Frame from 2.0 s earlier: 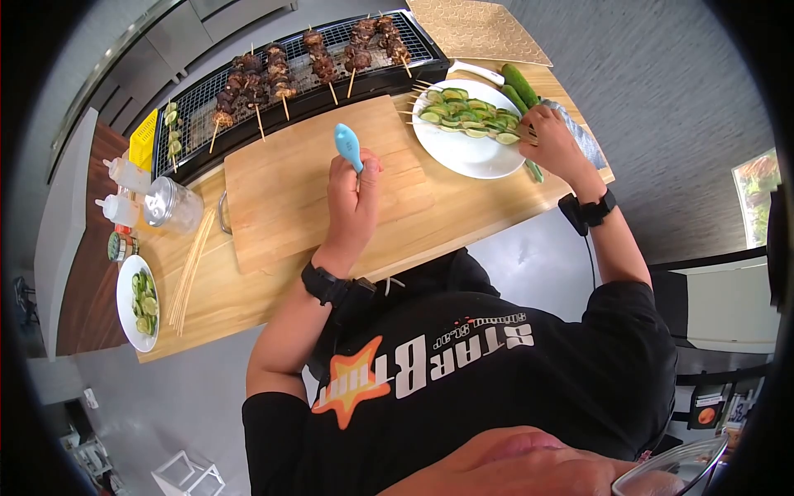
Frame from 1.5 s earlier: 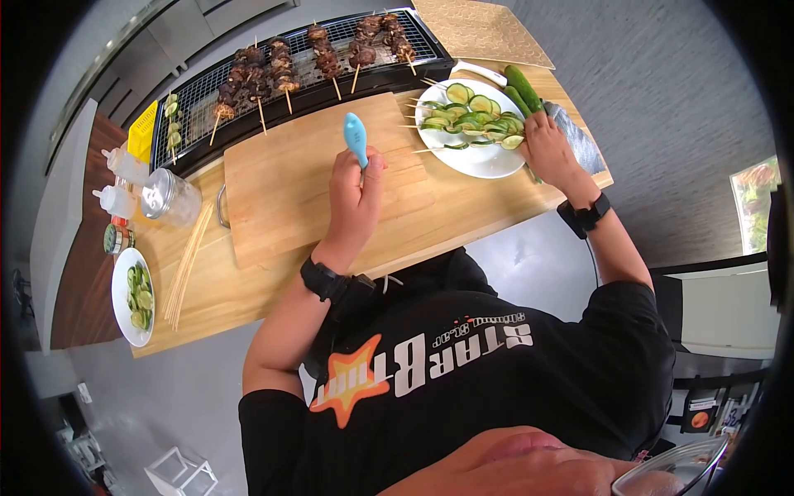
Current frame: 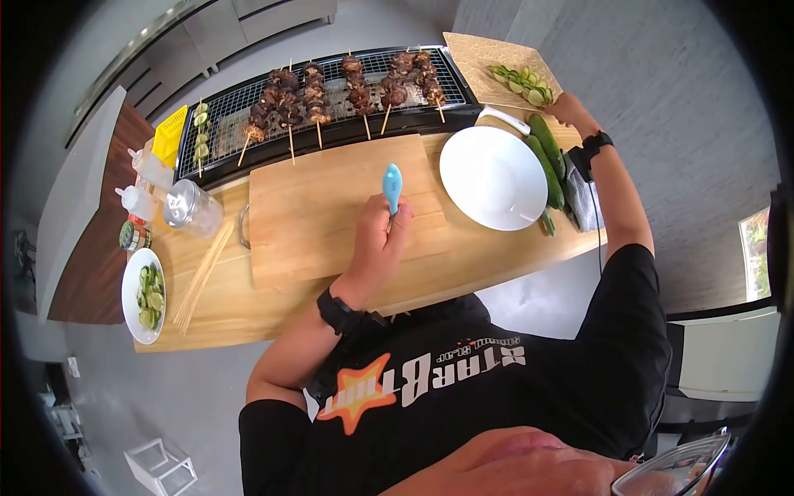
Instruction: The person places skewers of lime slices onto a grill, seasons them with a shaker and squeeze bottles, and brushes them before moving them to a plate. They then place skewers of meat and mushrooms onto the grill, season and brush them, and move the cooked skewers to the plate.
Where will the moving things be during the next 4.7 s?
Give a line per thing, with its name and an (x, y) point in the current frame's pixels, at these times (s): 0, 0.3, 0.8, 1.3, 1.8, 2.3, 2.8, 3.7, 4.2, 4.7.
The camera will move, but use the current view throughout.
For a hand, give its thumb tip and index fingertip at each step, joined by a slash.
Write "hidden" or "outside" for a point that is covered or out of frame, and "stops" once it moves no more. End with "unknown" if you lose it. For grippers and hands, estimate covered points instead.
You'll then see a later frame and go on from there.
blue basting brush: (392, 196) (398, 194) (421, 223) (425, 220) (429, 226) (430, 231) stops
single skewer of green slices: (201, 133) (201, 133) (201, 133) (198, 125) (199, 123) (233, 119) stops
clear shaker with metal lid: (192, 208) (192, 208) (192, 208) (192, 208) (192, 208) (192, 208) (192, 208) (182, 142) (211, 120) (168, 181)
left hand: (408, 210)/(407, 214) (410, 212)/(408, 218) (406, 236)/(403, 225) (207, 160)/(196, 167) (195, 156)/(193, 159) (218, 164)/(216, 165) (214, 169)/(185, 164) (192, 158)/(182, 117) (207, 123)/(213, 90) (182, 177)/(143, 166)
right hand: (546, 110)/(557, 114) (523, 131)/(522, 120) (407, 221)/(403, 224) (448, 194)/(441, 211) (448, 198)/(441, 217) (447, 204)/(439, 222) (446, 206)/(438, 223) (447, 211)/(439, 230) stops

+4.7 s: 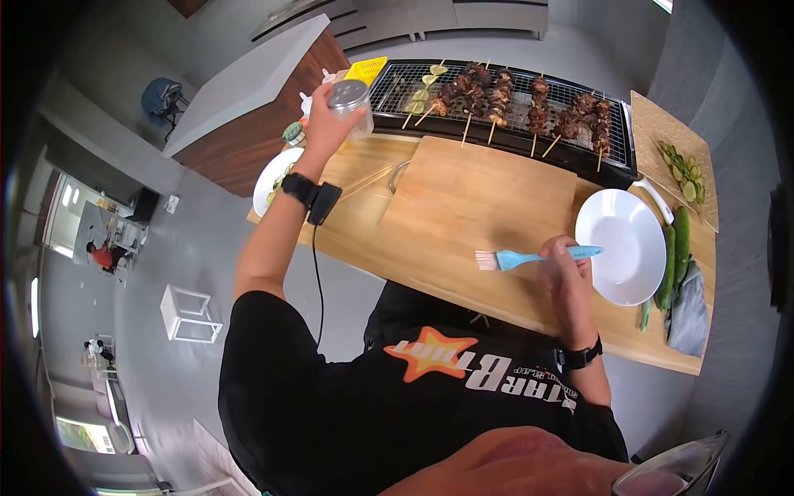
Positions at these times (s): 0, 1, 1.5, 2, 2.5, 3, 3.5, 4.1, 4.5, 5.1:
blue basting brush: (538, 257) (536, 255) (535, 258) (533, 256) (533, 255) (532, 256) (527, 241) (429, 76) (413, 63) (423, 56)
single skewer of green slices: (424, 89) (423, 89) (402, 71) (416, 88) (414, 77) (416, 89) (413, 88) (406, 90) stops
clear shaker with metal lid: (351, 108) (333, 148) stops
left hand: (364, 111)/(334, 87) (401, 118)/(411, 132) (379, 103)/(378, 110) (398, 117)/(397, 124) (383, 103)/(382, 111) (400, 120)/(399, 132) (400, 120)/(405, 130) stops
right hand: (559, 243)/(546, 254) (557, 242)/(545, 254) (555, 243)/(543, 256) (553, 243)/(542, 254) (553, 242)/(542, 255) (553, 244)/(541, 256) (554, 237)/(533, 242) (431, 77)/(428, 75) (408, 66)/(412, 68) (421, 58)/(423, 58)

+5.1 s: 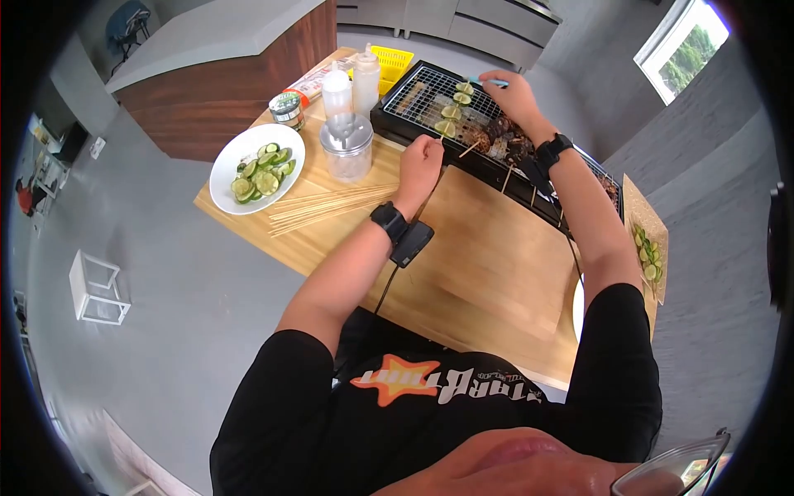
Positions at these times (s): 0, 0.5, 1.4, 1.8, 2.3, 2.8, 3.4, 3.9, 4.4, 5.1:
blue basting brush: (486, 82) (474, 106) (548, 95) (500, 90) (466, 92) (472, 85) (466, 96) (473, 83) (466, 105) (469, 101)
single skewer of green slices: (454, 110) (454, 110) (455, 86) (443, 105) (442, 105) (440, 105) (447, 110) stops
left hand: (438, 142)/(437, 153) (439, 142)/(438, 153) (425, 128)/(432, 134) (430, 134)/(433, 150) stops
right hand: (485, 84)/(482, 83) (481, 97)/(478, 98) (551, 97)/(541, 92) (502, 93)/(499, 90) (471, 87)/(472, 85) (477, 80)/(473, 80) (469, 92)/(472, 91) (477, 85)/(477, 82) (476, 101)/(476, 94) (478, 104)/(479, 99)

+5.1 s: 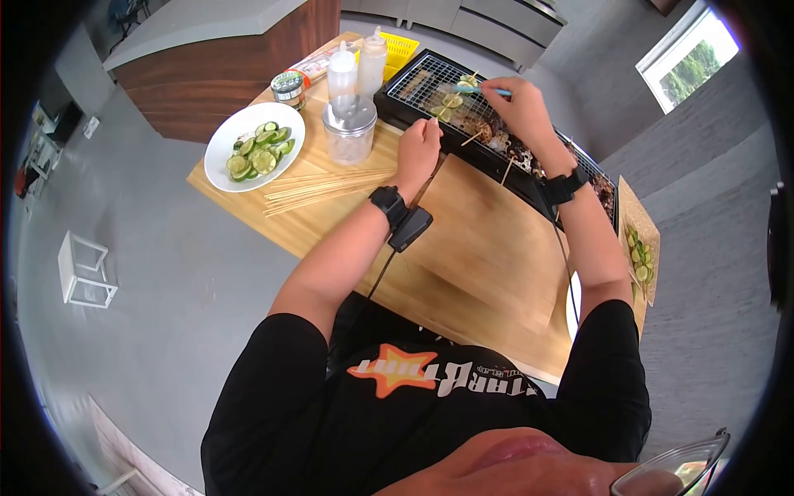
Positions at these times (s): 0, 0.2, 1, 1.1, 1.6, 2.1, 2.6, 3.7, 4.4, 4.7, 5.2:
blue basting brush: (476, 91) (476, 92) (489, 73) (485, 86) (548, 73) (499, 93) (495, 84) (490, 83) (471, 105) (477, 83) (487, 85)
left hand: (434, 121)/(437, 137) (434, 121)/(437, 137) (432, 119)/(436, 137) (430, 120)/(436, 137) (430, 117)/(431, 126) (435, 120)/(436, 136) (438, 123)/(440, 139) (435, 122)/(433, 135) (428, 116)/(430, 132) (423, 112)/(426, 126) (426, 118)/(423, 132)
right hand: (486, 94)/(486, 89) (485, 97)/(484, 91) (493, 78)/(493, 74) (494, 82)/(493, 78) (556, 82)/(553, 76) (508, 95)/(506, 89) (501, 87)/(500, 81) (495, 89)/(494, 83) (483, 113)/(477, 103) (489, 95)/(485, 84) (497, 94)/(494, 86)

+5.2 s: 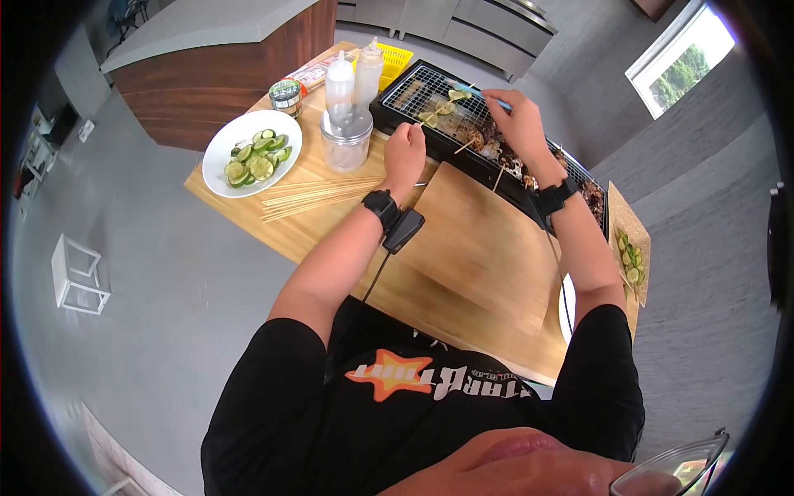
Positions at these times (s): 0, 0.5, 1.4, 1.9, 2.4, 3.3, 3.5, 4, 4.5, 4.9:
blue basting brush: (479, 94) (480, 97) (513, 277) (515, 280) (515, 280) (515, 280) (515, 280) (515, 280) (513, 279) (506, 281)
single skewer of green slices: (443, 108) (444, 110) (547, 133) (628, 265) (665, 287) (641, 271) (639, 265) stops
left hand: (420, 126)/(417, 140) (426, 130)/(427, 145) (519, 189)/(522, 202) (594, 305)/(593, 317) (588, 345)/(582, 350) (510, 272)/(508, 280) (505, 273)/(502, 282) (503, 274)/(492, 292) (502, 267)/(493, 280) (487, 181)/(475, 174)
right hand: (489, 103)/(486, 95) (491, 103)/(487, 97) (537, 312)/(545, 289) (596, 317)/(591, 309) (642, 339)/(636, 337) (649, 301)/(648, 305) (644, 303)/(643, 307) (640, 314)/(630, 324) (530, 323)/(541, 304) (517, 314)/(529, 311)

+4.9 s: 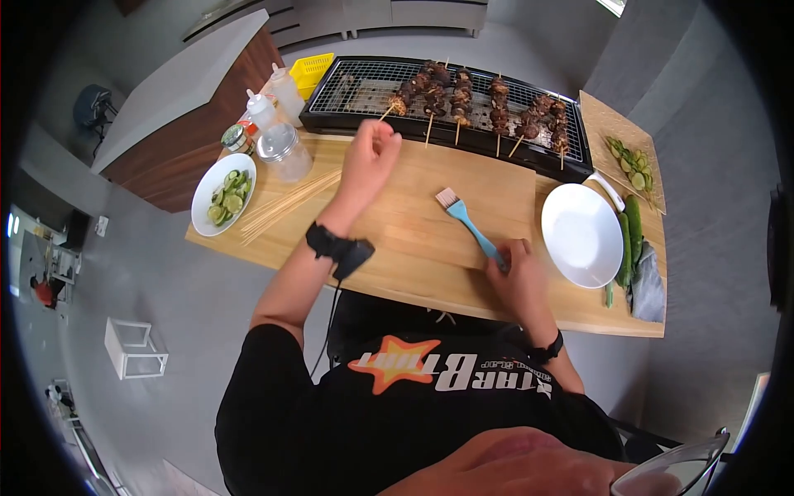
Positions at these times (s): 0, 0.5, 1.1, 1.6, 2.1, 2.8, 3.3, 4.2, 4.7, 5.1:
blue basting brush: (473, 229) (486, 227) stops
dark meat and mushroom skewer: (437, 91) (437, 91) (437, 91) (437, 91) (437, 92) (377, 80) stops
meat skewer with pale mushroom pieces: (462, 97) (462, 97) (462, 97) (462, 97) (462, 97) (462, 97) (462, 97) (435, 90) stops
reddish-brown meat skewer: (499, 107) (499, 107) (499, 107) (499, 107) (499, 107) (499, 107) (499, 107) (499, 107) (500, 108) (463, 87)
left hand: (398, 139)/(389, 137) (391, 106)/(382, 115) (398, 114)/(389, 125) (407, 116)/(390, 122) (426, 119)/(415, 127) (362, 111)/(351, 116) (462, 124)/(443, 133) (431, 114)/(415, 123) (498, 147)/(490, 159) (461, 128)/(461, 138)
right hand: (489, 260)/(504, 254) (495, 256)/(508, 256) (505, 263)/(510, 263) (512, 262)/(515, 267) stops

